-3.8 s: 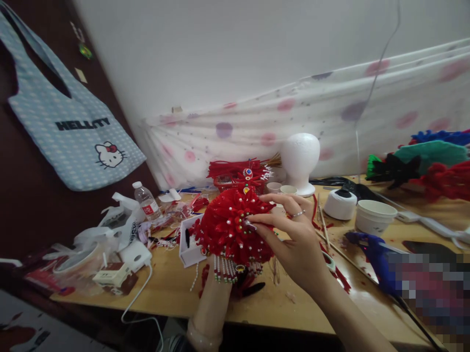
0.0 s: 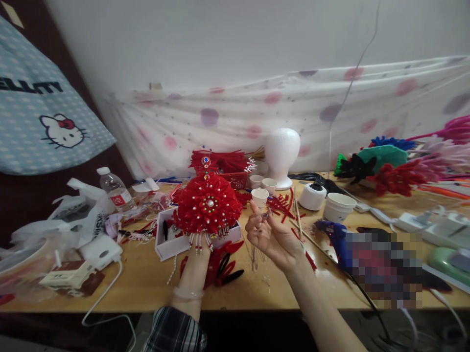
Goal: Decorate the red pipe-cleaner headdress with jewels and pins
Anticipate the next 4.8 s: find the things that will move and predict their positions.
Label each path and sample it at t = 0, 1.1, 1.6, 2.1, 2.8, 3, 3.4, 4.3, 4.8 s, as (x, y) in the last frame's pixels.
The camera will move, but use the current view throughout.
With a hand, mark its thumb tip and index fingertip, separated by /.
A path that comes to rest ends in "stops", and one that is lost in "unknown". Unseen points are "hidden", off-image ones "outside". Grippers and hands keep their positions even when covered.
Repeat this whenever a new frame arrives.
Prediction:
red jeweled pipe-cleaner headdress: (207, 204) (209, 205) (207, 204) (206, 202) (215, 206) (220, 207) (222, 204) (223, 204) (224, 200)
blue hot glue gun: (338, 241) (338, 241) (338, 241) (338, 241) (338, 241) (338, 241) (338, 241) (331, 244) (255, 250)
right hand: (264, 213)/(254, 201) (263, 215)/(258, 210) (259, 209)/(257, 214) (234, 211)/(233, 211) (247, 224)/(248, 213) (249, 227)/(246, 216) (308, 251)/(312, 247) (299, 237)/(304, 236) (242, 241)/(244, 239)

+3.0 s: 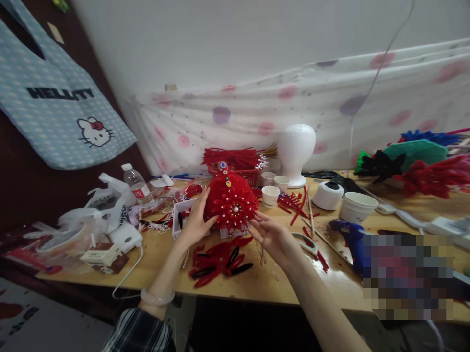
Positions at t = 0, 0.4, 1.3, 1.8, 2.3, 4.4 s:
blue hot glue gun: (354, 242) (354, 242) (340, 240) (263, 241) (265, 249) hidden
left hand: (217, 214)/(210, 188) (215, 216)/(211, 192) (214, 198)/(223, 184) (235, 219)/(229, 187) (232, 214)/(230, 187) (228, 204)/(230, 189)
right hand: (259, 223)/(256, 212) (319, 249)/(325, 246) (309, 234)/(315, 234) (251, 235)/(253, 234) (252, 243)/(252, 242) unknown

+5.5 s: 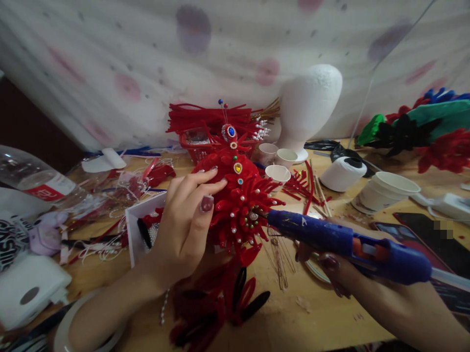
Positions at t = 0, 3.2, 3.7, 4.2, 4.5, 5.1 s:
blue hot glue gun: (347, 244) hidden (331, 290) (326, 292) (323, 293) (321, 290)

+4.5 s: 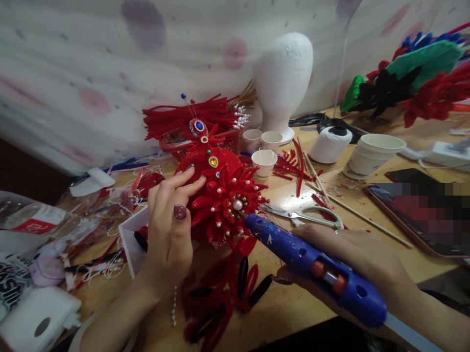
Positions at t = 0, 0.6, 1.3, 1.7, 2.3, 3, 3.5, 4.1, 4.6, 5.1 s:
blue hot glue gun: (314, 268) (312, 265) (312, 267) (313, 253) (314, 255) (307, 262) (313, 251) (310, 261) (317, 250) (313, 264)
right hand: (287, 257)/(283, 248) (282, 256)/(281, 247) (283, 252)/(285, 247) (282, 248)/(284, 241) (276, 254)/(288, 248) (282, 259)/(282, 246) (276, 255)/(286, 245) (283, 257)/(278, 243) (277, 251)/(294, 250) (282, 254)/(283, 249)

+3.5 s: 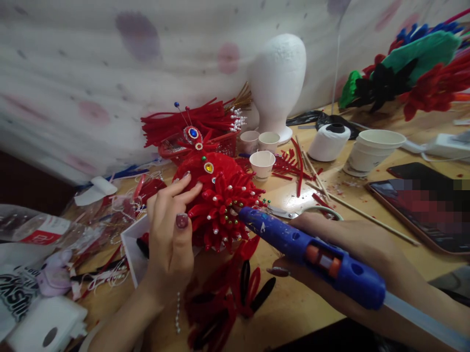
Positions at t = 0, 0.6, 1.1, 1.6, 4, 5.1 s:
blue hot glue gun: (311, 255) (309, 264) (315, 254) (312, 268) hidden outside
left hand: (184, 216)/(203, 188) (181, 216)/(203, 187) (182, 215)/(205, 187) (183, 215)/(204, 187) (266, 235)/(259, 198) (127, 346)/outside

